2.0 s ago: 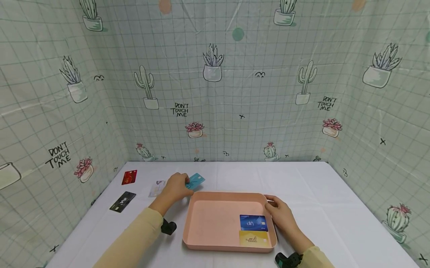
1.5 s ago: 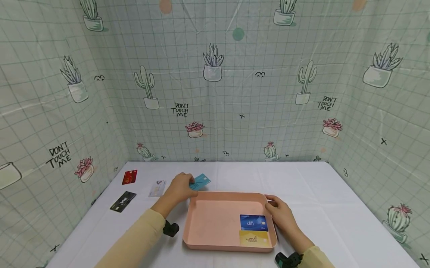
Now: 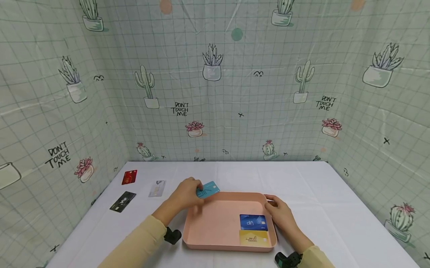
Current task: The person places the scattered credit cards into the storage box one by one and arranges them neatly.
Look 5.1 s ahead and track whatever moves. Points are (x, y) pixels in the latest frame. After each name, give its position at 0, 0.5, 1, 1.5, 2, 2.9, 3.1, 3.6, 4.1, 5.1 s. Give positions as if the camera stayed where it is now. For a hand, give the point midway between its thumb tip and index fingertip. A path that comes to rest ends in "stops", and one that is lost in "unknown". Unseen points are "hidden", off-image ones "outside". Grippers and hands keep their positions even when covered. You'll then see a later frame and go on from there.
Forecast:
teal VIP card: (208, 190) (210, 193) (213, 196) (217, 199) (223, 201) (231, 203) (233, 204) (239, 204) (243, 205) (249, 207)
left hand: (204, 195) (206, 197) (209, 200) (213, 203) (218, 205) (226, 206) (228, 206) (231, 208) (236, 209) (247, 207)

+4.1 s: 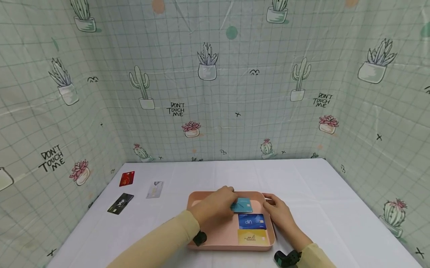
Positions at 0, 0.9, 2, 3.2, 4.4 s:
left hand: (235, 209) (245, 206) (242, 208) (199, 187) (155, 185)

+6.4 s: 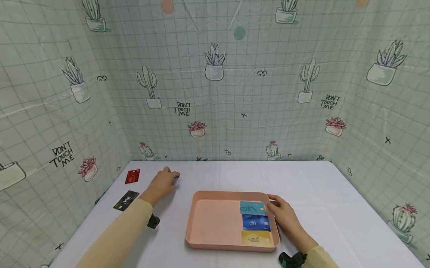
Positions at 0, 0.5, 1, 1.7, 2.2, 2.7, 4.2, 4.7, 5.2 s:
silver-white VIP card: (177, 180) (188, 182) (198, 188) (209, 197) (213, 202) (213, 210) (212, 229) (211, 235) (212, 236)
left hand: (180, 180) (192, 183) (205, 189) (216, 197) (219, 203) (219, 212) (215, 230) (212, 233) (212, 235)

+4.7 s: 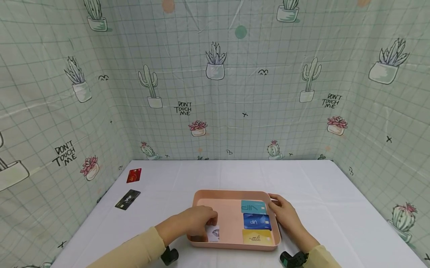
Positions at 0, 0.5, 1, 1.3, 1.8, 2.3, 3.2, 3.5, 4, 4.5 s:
left hand: (213, 232) (213, 234) (213, 234) (213, 234) (211, 227) (211, 220) (194, 203) (185, 199) (165, 191) (144, 192)

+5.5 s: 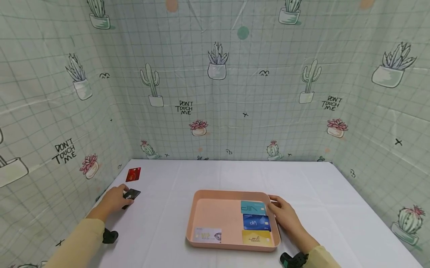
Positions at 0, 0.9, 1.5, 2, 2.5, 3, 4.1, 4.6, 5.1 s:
black VIP card: (131, 196) (141, 192) (161, 187) (175, 187) (190, 190) (205, 199) (208, 216) stops
left hand: (133, 195) (143, 192) (164, 189) (177, 188) (193, 191) (208, 201) (207, 220) stops

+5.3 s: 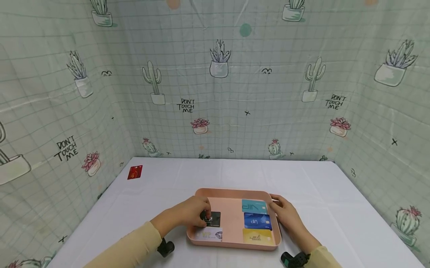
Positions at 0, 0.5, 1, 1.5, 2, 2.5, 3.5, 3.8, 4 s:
red card: (135, 172) (135, 172) (135, 172) (135, 172) (135, 172) (141, 172) (147, 180) (151, 179) (155, 179)
left hand: (209, 222) (210, 218) (196, 187) (173, 180) (147, 181) (146, 183) (145, 184) (149, 184) (153, 184)

